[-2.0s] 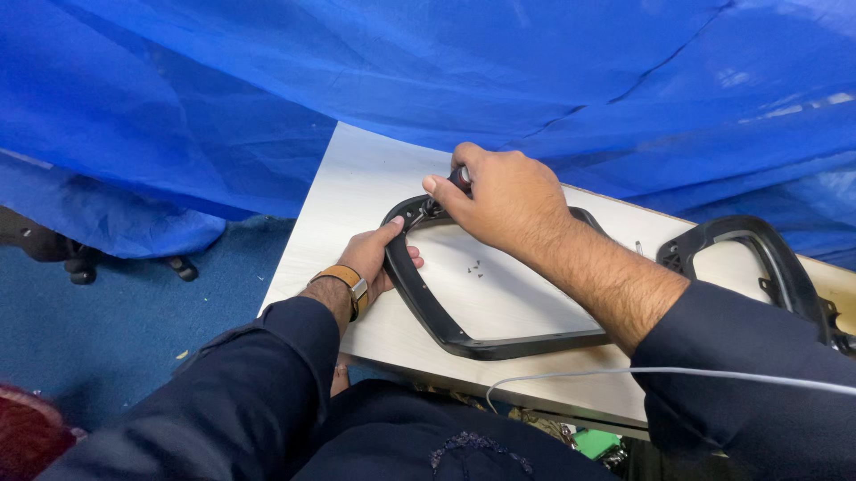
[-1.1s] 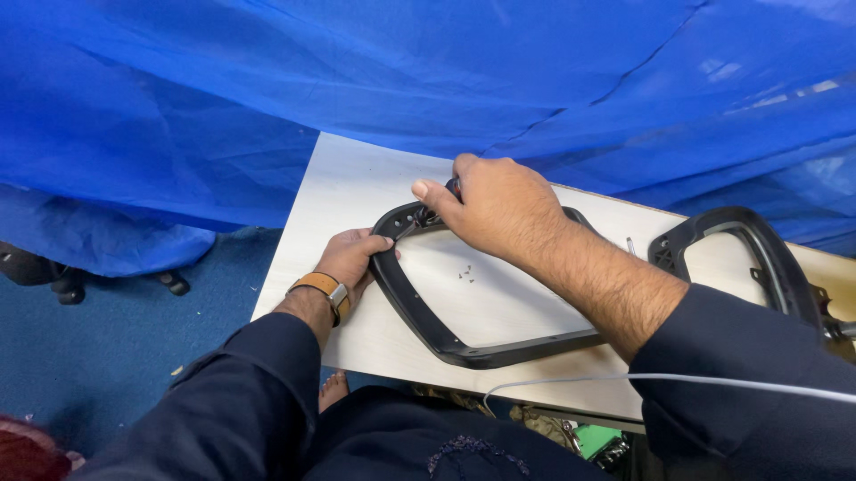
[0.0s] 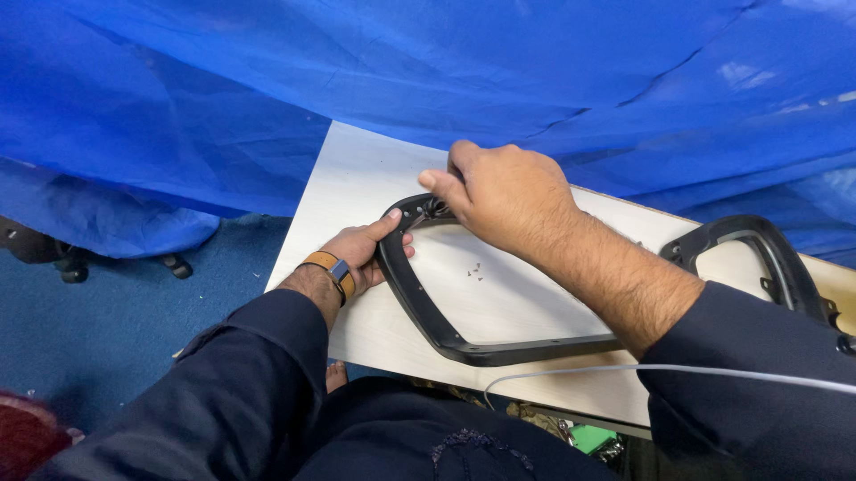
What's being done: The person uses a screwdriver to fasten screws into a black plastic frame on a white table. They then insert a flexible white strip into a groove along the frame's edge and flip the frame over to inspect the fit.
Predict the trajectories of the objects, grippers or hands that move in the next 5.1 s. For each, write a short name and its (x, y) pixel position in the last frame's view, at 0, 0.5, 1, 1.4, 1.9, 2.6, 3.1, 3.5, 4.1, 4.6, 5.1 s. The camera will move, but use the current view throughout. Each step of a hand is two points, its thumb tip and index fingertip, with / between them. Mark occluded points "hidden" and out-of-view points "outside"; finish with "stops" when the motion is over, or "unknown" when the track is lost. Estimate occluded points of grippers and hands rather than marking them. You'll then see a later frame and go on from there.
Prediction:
right hand: (447, 189)/(476, 190) (434, 203)/(438, 126) (451, 193)/(475, 156) (447, 204)/(474, 179) (442, 196)/(449, 139) (447, 197)/(454, 146) (463, 179)/(481, 178) (454, 182)/(467, 177) (465, 188)/(481, 186) (452, 179)/(469, 150) (464, 188)/(479, 162)

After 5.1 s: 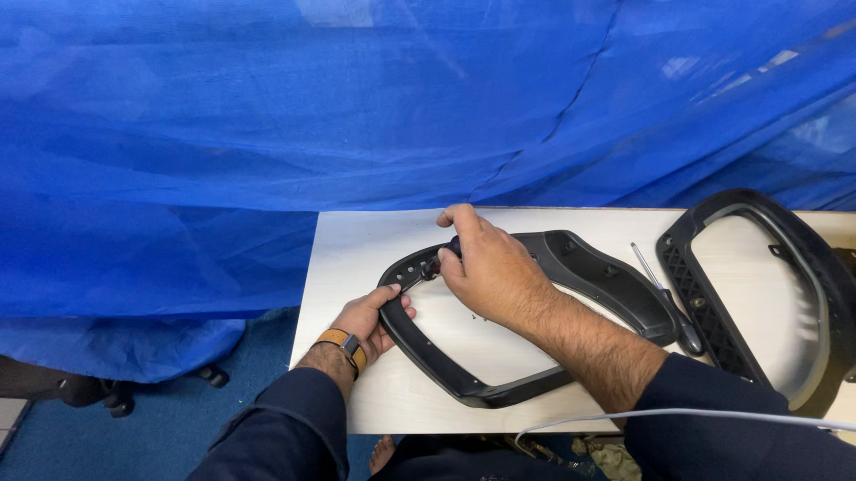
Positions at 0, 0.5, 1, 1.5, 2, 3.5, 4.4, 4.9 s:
right hand: (440, 251)/(449, 223) (427, 254)/(449, 246) (431, 259)/(453, 253) (404, 254)/(410, 234) (419, 258)/(422, 228) (417, 261)/(426, 217) (442, 251)/(461, 248) (433, 257)/(455, 246)

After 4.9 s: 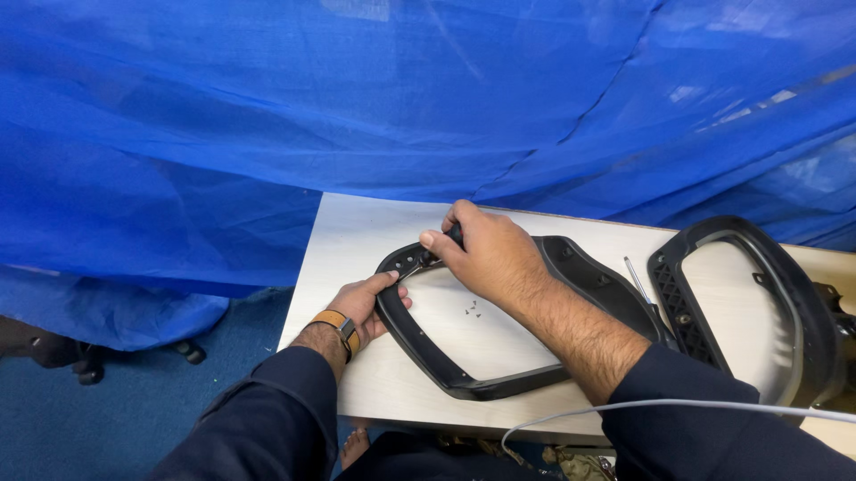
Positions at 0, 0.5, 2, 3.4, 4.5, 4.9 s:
red and black screwdriver: (431, 255) (432, 252) (455, 234) hidden (474, 279) (436, 246)
left hand: (394, 274)/(398, 286) (394, 273)/(399, 283) (382, 253)/(400, 280) (391, 259)/(407, 287) stops
right hand: (435, 246)/(457, 237) (439, 232)/(449, 224) (466, 220)/(474, 195) (406, 278)/(413, 278) (458, 257)/(469, 232) (449, 230)/(467, 210)

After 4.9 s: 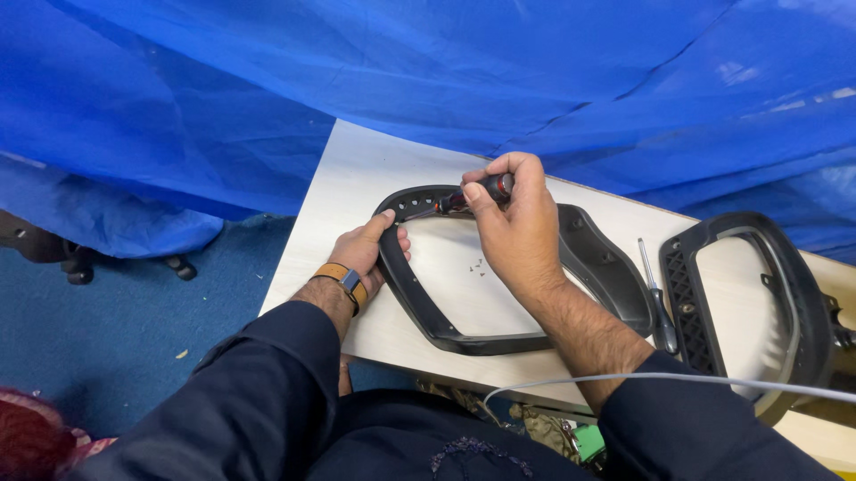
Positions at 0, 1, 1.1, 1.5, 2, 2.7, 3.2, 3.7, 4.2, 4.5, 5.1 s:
red and black screwdriver: (455, 202) (451, 202) (451, 202) (438, 211) (442, 212) (443, 209) (441, 199) (448, 195) (483, 198) (485, 197) (526, 211)
left hand: (392, 212)/(398, 225) (392, 212)/(399, 224) (391, 212)/(400, 225) (392, 212)/(398, 224) (394, 212)/(401, 224) (392, 213)/(400, 226) (392, 213)/(399, 225) (392, 214)/(400, 226) (392, 214)/(398, 226) (393, 213)/(401, 227) (387, 218)/(354, 207)
right hand: (471, 187)/(494, 168) (466, 189)/(486, 171) (463, 187)/(484, 168) (439, 206)/(462, 195) (447, 207)/(465, 186) (460, 196)/(479, 190) (430, 180)/(439, 141) (444, 189)/(468, 148) (498, 157)/(508, 130) (503, 162)/(506, 143) (578, 187)/(580, 177)

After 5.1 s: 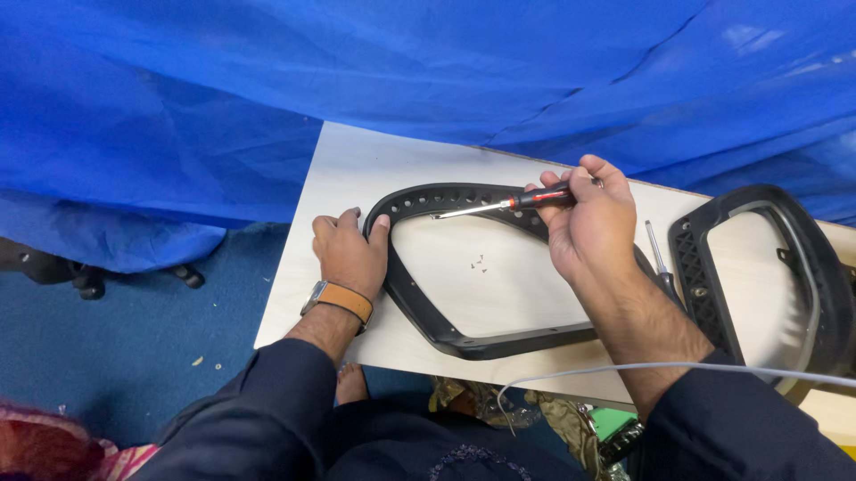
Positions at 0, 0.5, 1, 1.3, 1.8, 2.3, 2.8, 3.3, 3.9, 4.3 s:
red and black screwdriver: (528, 199) (558, 210) (553, 221) (578, 261) (622, 327) (632, 329) (658, 243) (638, 225) (704, 173) (671, 196)
black plastic frame with a row of round holes: (508, 270) (554, 266) stops
small silver screw: (437, 216) (445, 202) (442, 113) outside hidden hidden hidden hidden hidden (594, 242)
left hand: (387, 216)/(353, 207) (451, 206)/(463, 194) (453, 121)/(475, 110) (593, 10)/outside unknown
right hand: (581, 170)/(583, 159) (640, 180)/(624, 177) (628, 245)/(595, 234) (652, 288)/(568, 279) (704, 311)/(593, 391) (706, 313)/(602, 376) (639, 353)/(597, 272) (583, 278)/(571, 274) (637, 201)/(607, 241) (617, 235)/(594, 245)

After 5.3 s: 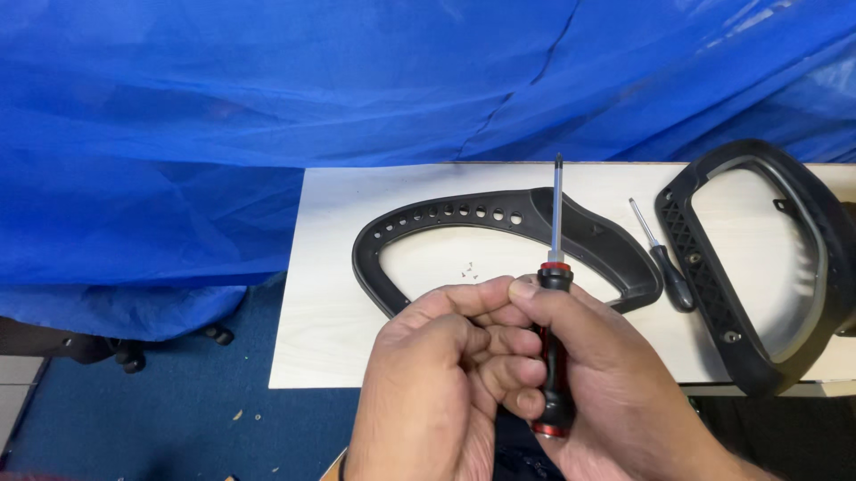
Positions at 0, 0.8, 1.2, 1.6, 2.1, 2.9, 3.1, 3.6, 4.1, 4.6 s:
red and black screwdriver: (555, 278) (492, 252) (566, 208) (565, 219) (541, 259) (606, 235) (569, 226) (555, 244) (553, 252) (544, 261)
small silver screw: hidden hidden (438, 285) (393, 175) (326, 132) hidden hidden hidden hidden hidden
left hand: (471, 320)/(510, 294) (424, 268)/(467, 259) (354, 235)/(452, 201) (108, 133)/(389, 7) outside (398, 246)/(389, 90) (434, 270)/(422, 133) (470, 297)/(537, 152) (515, 321)/(577, 185) (510, 318)/(524, 178)
right hand: (524, 283)/(516, 312) (463, 284)/(418, 281) (532, 247)/(506, 231) (531, 255)/(510, 247) (542, 254)/(509, 294) (538, 251)/(526, 248) (508, 249)/(476, 255) (513, 262)/(514, 293) (500, 269)/(496, 299) (497, 280)/(502, 303)

